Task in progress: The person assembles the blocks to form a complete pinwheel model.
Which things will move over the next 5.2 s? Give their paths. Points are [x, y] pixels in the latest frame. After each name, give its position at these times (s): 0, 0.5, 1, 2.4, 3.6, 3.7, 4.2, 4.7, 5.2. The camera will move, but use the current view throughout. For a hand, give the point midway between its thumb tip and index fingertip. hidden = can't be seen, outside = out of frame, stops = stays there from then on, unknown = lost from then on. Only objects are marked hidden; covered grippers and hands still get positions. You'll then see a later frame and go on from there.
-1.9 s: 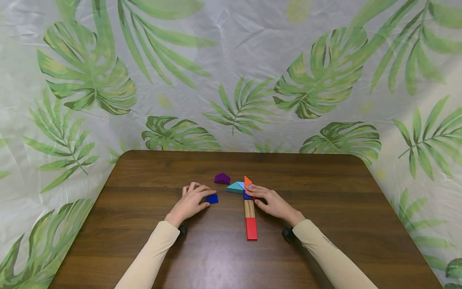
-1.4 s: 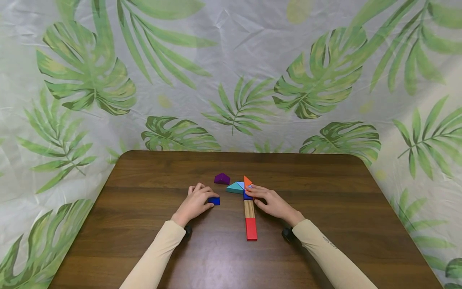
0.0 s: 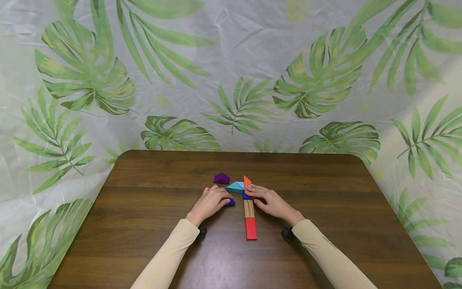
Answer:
dark blue triangular block: [230, 202] [230, 201] [231, 200] [230, 198] [238, 193] stops

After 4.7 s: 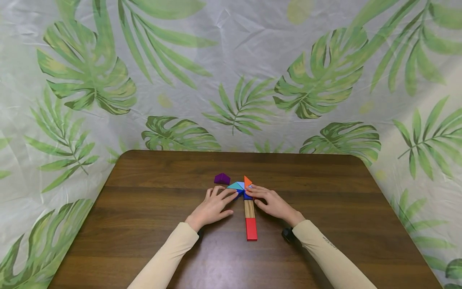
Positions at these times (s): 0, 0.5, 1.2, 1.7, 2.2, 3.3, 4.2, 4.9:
purple triangular block: [222, 178] [222, 178] [222, 178] [225, 179] [224, 181] [220, 191] [220, 200] [220, 199]
left hand: [239, 202] [239, 201] [225, 187] [227, 182] [226, 183] [223, 189] [224, 196] [225, 194]

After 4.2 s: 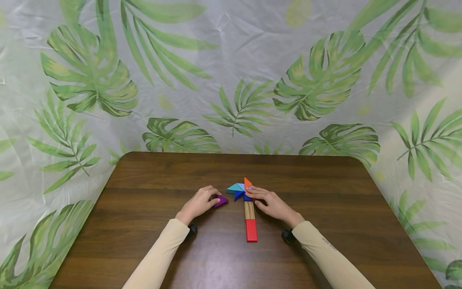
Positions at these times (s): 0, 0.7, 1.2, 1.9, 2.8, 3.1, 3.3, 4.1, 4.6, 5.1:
purple triangular block: [220, 201] [220, 200] [220, 200] [226, 206] [235, 205] [237, 204] [238, 203] [239, 202] stops
left hand: [224, 197] [225, 195] [224, 199] [229, 207] [239, 209] [240, 207] [241, 206] [244, 203] [245, 201] [240, 193]

